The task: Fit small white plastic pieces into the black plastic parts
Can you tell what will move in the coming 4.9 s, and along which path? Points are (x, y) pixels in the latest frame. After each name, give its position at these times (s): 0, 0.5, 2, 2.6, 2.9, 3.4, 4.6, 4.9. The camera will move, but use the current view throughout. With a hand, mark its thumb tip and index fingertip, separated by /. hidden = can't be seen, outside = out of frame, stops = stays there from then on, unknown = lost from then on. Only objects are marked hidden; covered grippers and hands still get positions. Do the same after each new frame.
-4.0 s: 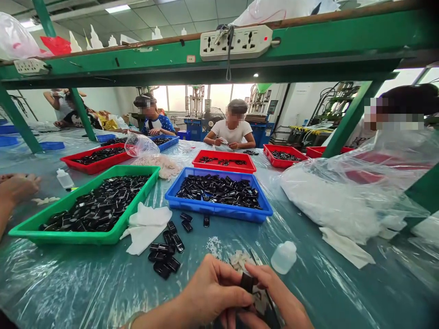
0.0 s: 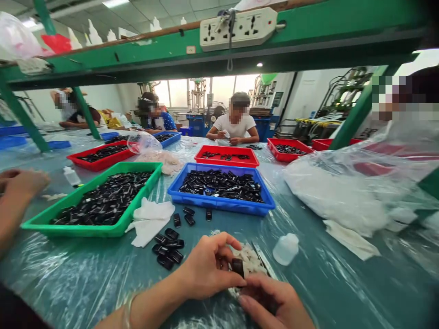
black plastic part: (237, 268) (247, 270) (241, 261) (247, 275) (252, 280) (253, 284) (255, 291) (255, 291)
small translucent glue bottle: (286, 249) (286, 249) (286, 249) (286, 249) (278, 263) (272, 270) (273, 278) (274, 279)
left hand: (248, 285)/(241, 253) (243, 251)/(245, 254) (248, 260)/(248, 267) (255, 288)/(255, 279) (258, 295)/(260, 297) (257, 298)/(258, 304) (260, 301)/(258, 310) (260, 302)/(259, 310)
right hand: (240, 293)/(237, 297) (243, 279)/(248, 300) (286, 234)/(318, 212) (273, 249)/(271, 236) (289, 261)/(268, 245) (288, 259)/(264, 251) (287, 265)/(263, 257) (288, 264)/(263, 257)

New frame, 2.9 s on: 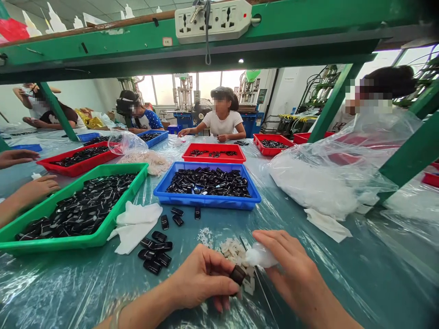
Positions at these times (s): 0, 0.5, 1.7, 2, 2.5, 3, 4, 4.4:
black plastic part: (237, 275) (239, 279) (241, 286) stops
small translucent glue bottle: (261, 256) (256, 264) (256, 272) stops
left hand: (243, 290)/(245, 291) (242, 293)/(244, 298) (245, 296)/(244, 304) (244, 297)/(244, 305) (243, 296)/(244, 302) (245, 304)/(245, 303) (244, 305)/(245, 300) (245, 309)/(246, 304)
right hand: (272, 252)/(253, 239) (270, 251)/(249, 246) (270, 256)/(247, 252) (270, 256)/(247, 251) (271, 263)/(248, 254) (271, 266)/(249, 254) (269, 261)/(249, 254) (267, 262)/(247, 252)

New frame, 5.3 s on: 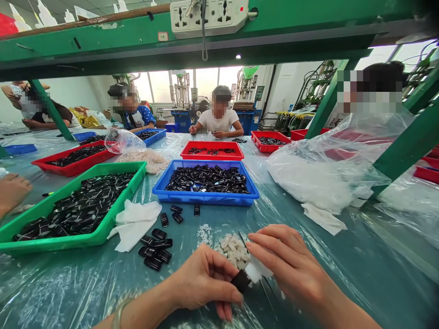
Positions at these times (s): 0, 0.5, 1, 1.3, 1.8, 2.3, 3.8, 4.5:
black plastic part: (240, 281) (241, 282) (240, 280) (241, 282) (229, 252) (223, 247) (228, 251) (234, 260)
small translucent glue bottle: (258, 269) (256, 266) (257, 269) (256, 266) (269, 231) (273, 228) stops
left hand: (246, 299)/(246, 295) (248, 300)/(245, 300) (245, 297)/(245, 297) (248, 301)/(245, 300) (239, 267)/(239, 261) (233, 254)/(230, 249) (234, 264)/(238, 255) (232, 247)/(244, 266)
right hand: (268, 255)/(248, 249) (267, 251)/(246, 246) (270, 257)/(249, 251) (268, 256)/(246, 246) (258, 234)/(258, 220) (259, 228)/(262, 218) (256, 267)/(257, 284) (248, 248)/(239, 241)

